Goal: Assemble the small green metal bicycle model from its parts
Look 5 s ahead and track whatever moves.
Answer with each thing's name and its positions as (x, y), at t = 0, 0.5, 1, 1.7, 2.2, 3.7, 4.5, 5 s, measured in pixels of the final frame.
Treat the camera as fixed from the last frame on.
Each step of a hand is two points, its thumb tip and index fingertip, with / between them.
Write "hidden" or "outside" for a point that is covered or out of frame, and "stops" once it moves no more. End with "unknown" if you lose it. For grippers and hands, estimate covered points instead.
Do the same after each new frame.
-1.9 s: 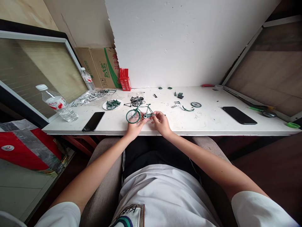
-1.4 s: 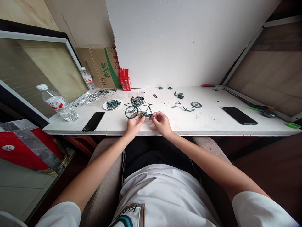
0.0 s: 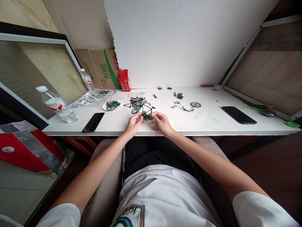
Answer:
small black screwdriver: hidden (163, 115) (163, 115) (159, 113) (152, 113) (151, 115) stops
right hand: (152, 114)/(149, 116) (149, 117)/(148, 119) (147, 121)/(146, 122) (161, 113)/(161, 115) (154, 113)/(154, 113) (154, 114)/(153, 114) stops

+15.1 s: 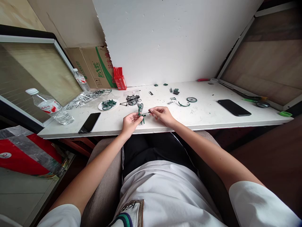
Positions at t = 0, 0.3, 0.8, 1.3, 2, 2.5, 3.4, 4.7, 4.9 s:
small black screwdriver: (147, 113) (147, 112) (147, 112) (147, 112) (147, 113) (147, 112) (156, 112) stops
curved green fender: (184, 105) (184, 105) (184, 105) (184, 105) (184, 105) (184, 105) hidden (171, 97) (169, 98)
right hand: (150, 110)/(149, 112) (150, 109)/(149, 112) (150, 110)/(149, 112) (150, 111)/(149, 112) (150, 112)/(149, 107) (150, 112)/(149, 108) (169, 105)/(168, 103) (174, 99)/(169, 93) (173, 100)/(167, 95)

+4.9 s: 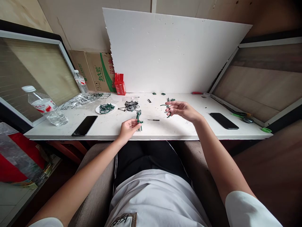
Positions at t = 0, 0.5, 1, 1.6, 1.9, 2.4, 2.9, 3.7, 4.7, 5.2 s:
curved green fender: (167, 108) (164, 112) (162, 116) (168, 115) (168, 118) stops
thin silver wire stay: hidden hidden hidden hidden hidden (169, 110) (169, 108) (155, 111) (144, 128) (143, 130)
left hand: (142, 124)/(139, 120) (142, 125)/(139, 121) (143, 125)/(140, 121) (143, 125)/(140, 121) (143, 125)/(140, 121) (144, 127)/(141, 122) (143, 126)/(141, 122) (142, 125)/(140, 121) (144, 128)/(142, 124) (145, 130)/(143, 124)
right hand: (171, 110)/(165, 104) (168, 114)/(162, 107) (167, 117)/(160, 111) (168, 117)/(169, 116) (175, 109)/(174, 109) (170, 112)/(168, 110) (168, 107)/(168, 109) (155, 112)/(156, 112) (146, 129)/(144, 128) (145, 131)/(142, 128)

